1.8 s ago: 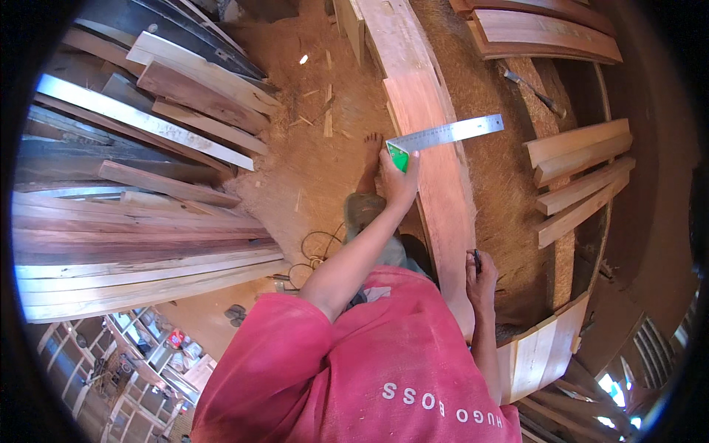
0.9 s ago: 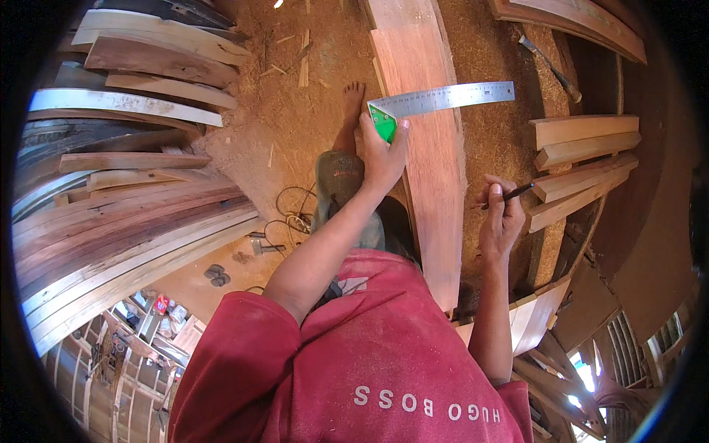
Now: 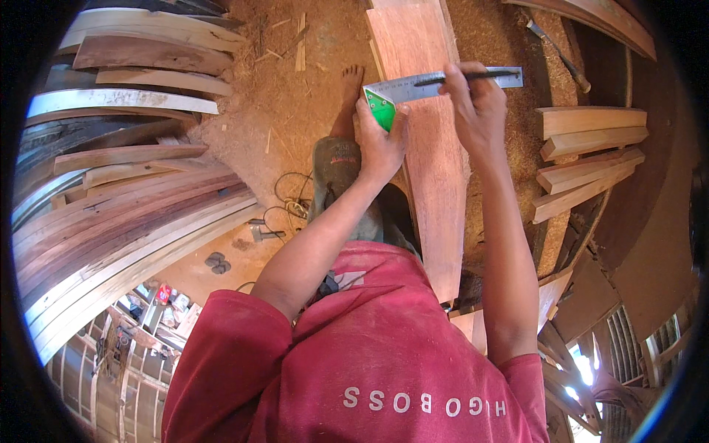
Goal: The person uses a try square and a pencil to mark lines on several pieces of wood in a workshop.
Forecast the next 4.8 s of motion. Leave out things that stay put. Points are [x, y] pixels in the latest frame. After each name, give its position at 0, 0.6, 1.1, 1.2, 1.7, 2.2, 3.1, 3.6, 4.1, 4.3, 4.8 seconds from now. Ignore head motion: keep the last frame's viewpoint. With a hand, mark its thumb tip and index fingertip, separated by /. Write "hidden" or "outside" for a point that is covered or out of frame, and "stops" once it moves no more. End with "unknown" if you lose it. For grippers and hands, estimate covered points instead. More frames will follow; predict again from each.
try square with green handle: [410, 90] [403, 91] [415, 89] [394, 93] [412, 85] [413, 68] [408, 69] [397, 71] [407, 69] [379, 84] outside
black pencil: [465, 76] [437, 61] [453, 65] [407, 61] [488, 61] [512, 81] [456, 40] [421, 40] [482, 41] [386, 39] [513, 240]
left hand: [406, 108]/[380, 98] [403, 107]/[379, 97] [402, 110]/[381, 99] [400, 110]/[378, 96] [403, 105]/[383, 94] [398, 88]/[379, 83] [401, 89]/[378, 81] [400, 88]/[374, 75] [399, 89]/[377, 82] [400, 94]/[372, 73] [300, 9]/[297, 17]
right hand: [447, 68]/[446, 75] [412, 59]/[420, 65] [441, 60]/[451, 60] [401, 67]/[413, 63] [470, 46]/[465, 55] [500, 63]/[489, 70] [433, 31]/[432, 38] [395, 36]/[401, 46] [463, 34]/[470, 38] [375, 48]/[389, 45] [509, 238]/[512, 228]

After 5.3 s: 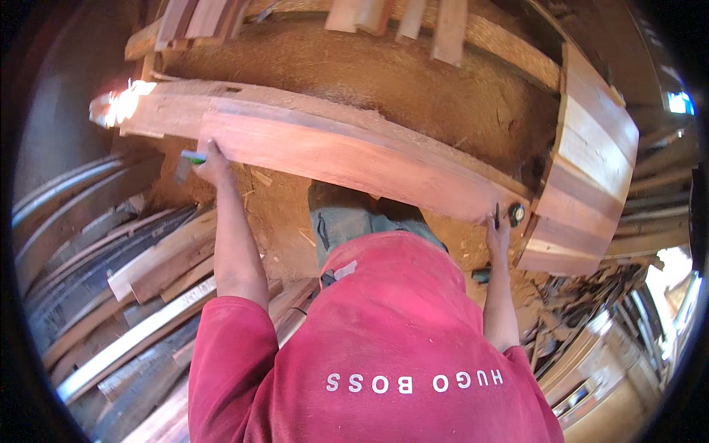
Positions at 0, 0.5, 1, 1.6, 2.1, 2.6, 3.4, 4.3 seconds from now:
try square with green handle: [186, 164] [150, 170] [185, 105] [453, 222] [462, 190] [471, 194] stops
black pencil: [497, 216] [509, 221] [493, 189] [530, 260] [496, 240] [492, 221] [489, 222] [477, 250]
wide reddish wooden plank: [349, 158] [349, 185] [355, 163] [358, 198] stops
left hand: [211, 137]/[200, 146] [168, 150]/[171, 151] [207, 107]/[199, 111] [437, 209]/[443, 196] [459, 175]/[462, 156] [462, 190]/[468, 166] stops
right hand: [490, 216]/[491, 220] [499, 215]/[492, 222] [480, 188]/[483, 194] [535, 242]/[527, 242] [511, 235]/[495, 220] [487, 210]/[488, 209] [480, 210]/[486, 210] [469, 241]/[476, 237]

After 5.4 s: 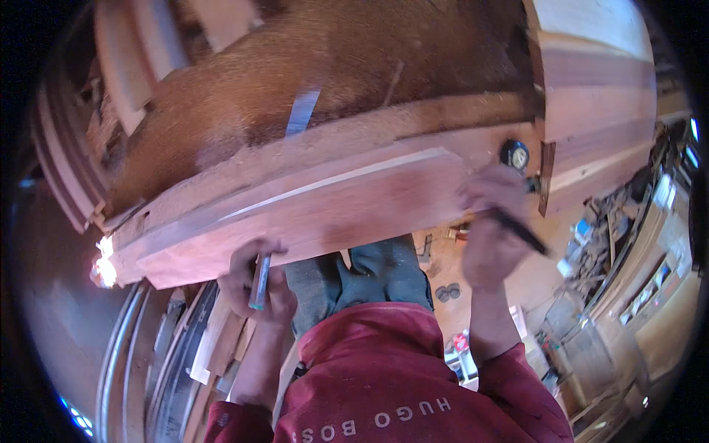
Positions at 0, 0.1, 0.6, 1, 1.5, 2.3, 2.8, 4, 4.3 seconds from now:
try square with green handle: [264, 271] [217, 295] [172, 259] [173, 258] [182, 258] [176, 258] [176, 260] [191, 258] [200, 279]
black pencil: [514, 228] [323, 269] [167, 203] [165, 209] [171, 207] [165, 211] [152, 212] [127, 257] [159, 279]
left hand: [285, 272]/[258, 244] [256, 334]/[233, 291] [199, 248]/[170, 250] [188, 227]/[159, 230] [192, 222]/[165, 226] [188, 223]/[160, 227] [185, 220]/[160, 227] [184, 217]/[163, 225] [176, 220]/[162, 223]
right hand: [472, 208]/[467, 194] [331, 257]/[317, 240] [174, 237]/[181, 227] [173, 234]/[177, 228] [180, 232]/[183, 226] [173, 236]/[179, 232] [156, 225]/[160, 220] [139, 269]/[136, 263] [163, 287]/[161, 280]

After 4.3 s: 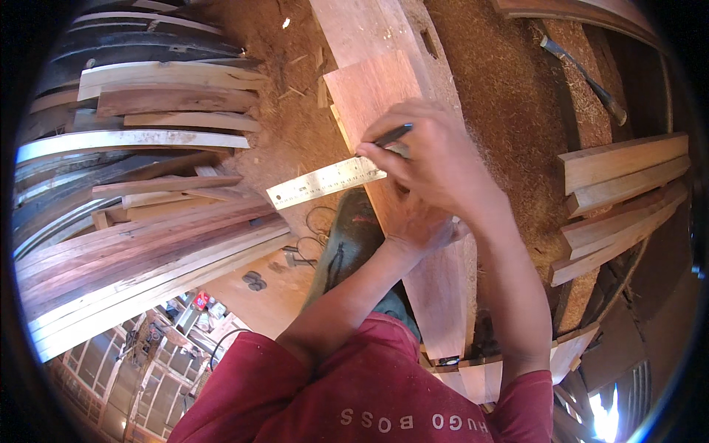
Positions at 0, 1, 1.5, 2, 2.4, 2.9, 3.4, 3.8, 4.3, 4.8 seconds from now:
try square with green handle: [349, 174] [451, 303] [366, 338] [322, 316] [337, 320] [341, 310] [341, 285] [332, 284] [323, 291] [313, 297]
black pencil: [385, 138] [474, 318] [359, 377] [291, 339] [308, 347] [319, 335] hidden hidden hidden hidden
wide reddish wooden plank: [412, 221] [401, 204] [429, 262] [419, 269] [405, 272] [407, 261] [409, 261] [539, 177] hidden hidden
left hand: [474, 210]/[463, 159] [446, 293]/[460, 268] [400, 276]/[460, 273] [404, 260]/[436, 265] [380, 259]/[417, 270] [367, 269]/[430, 259] [381, 288]/[434, 262] [473, 204]/[539, 141] unknown
right hand: [372, 149]/[381, 140] [456, 318]/[457, 314] [360, 369]/[359, 368] [302, 334]/[300, 333] [315, 341]/[311, 343] [321, 330]/[316, 326] [309, 304]/[304, 305] [326, 309]/[322, 309] [351, 306]/[347, 306] [303, 319]/[301, 319]

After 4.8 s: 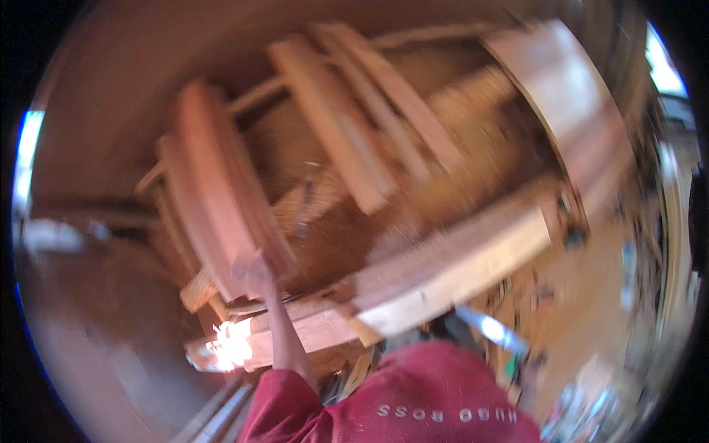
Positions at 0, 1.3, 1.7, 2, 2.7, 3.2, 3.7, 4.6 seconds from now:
try square with green handle: [498, 334] [516, 227] [516, 225] [516, 226] [516, 226] [510, 213] [511, 215] [517, 225]
black pencil: hidden [514, 254] [516, 256] [515, 256] [542, 263] [538, 220] [539, 229] [531, 298]
wide reddish wooden plank: [222, 194] [346, 215] stops
left hand: [251, 254]/[231, 260] [499, 264]/[520, 237] [502, 261]/[520, 237] [503, 262]/[520, 237] [502, 262]/[520, 237] [503, 265]/[512, 239] [504, 265]/[516, 239] [502, 261]/[522, 237]
right hand: [514, 342]/[516, 342] [510, 250]/[507, 246] [513, 250]/[508, 247] [513, 251]/[507, 249] [542, 256]/[534, 254] [538, 218]/[534, 216] [538, 226]/[534, 225] [532, 295]/[529, 294]

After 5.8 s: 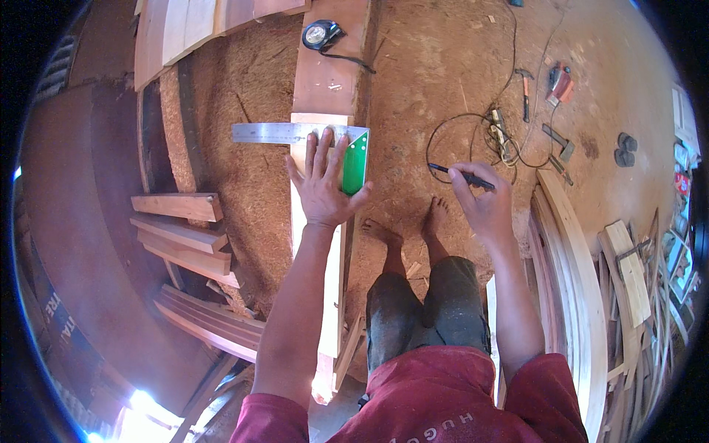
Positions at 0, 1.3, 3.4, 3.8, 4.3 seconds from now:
try square with green handle: [319, 134] [318, 133] [330, 306] [323, 317] [324, 326]
black pencil: [463, 176] [410, 120] [333, 231] [324, 232] [278, 327]
left hand: [367, 184]/[344, 137] [372, 186]/[350, 135] [352, 307]/[361, 302] [334, 316]/[350, 314] [335, 326]/[349, 323]
right hand: [452, 175]/[454, 170] [396, 123]/[406, 120] [332, 226]/[320, 236] [321, 230]/[314, 236] [284, 330]/[289, 323]

